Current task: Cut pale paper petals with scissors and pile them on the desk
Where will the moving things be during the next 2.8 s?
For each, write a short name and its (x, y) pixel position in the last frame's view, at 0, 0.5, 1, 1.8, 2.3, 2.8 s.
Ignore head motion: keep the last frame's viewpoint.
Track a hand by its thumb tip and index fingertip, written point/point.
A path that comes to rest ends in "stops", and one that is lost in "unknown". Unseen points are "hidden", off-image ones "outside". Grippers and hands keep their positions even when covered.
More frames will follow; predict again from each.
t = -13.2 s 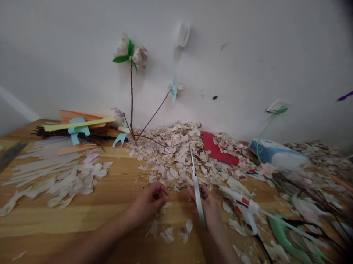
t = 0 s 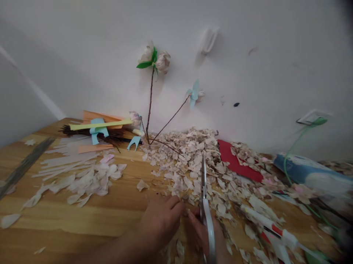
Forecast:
silver scissors: hidden (208, 201) (210, 203) (202, 204) (212, 203) (214, 204)
small pale paper petal: hidden hidden (186, 211) (186, 207) (188, 205) (189, 204)
left hand: (176, 212)/(182, 215) (177, 216)/(187, 212) (189, 221)/(190, 213) (187, 207)/(185, 205) (186, 203)/(184, 205) (189, 206)/(185, 205)

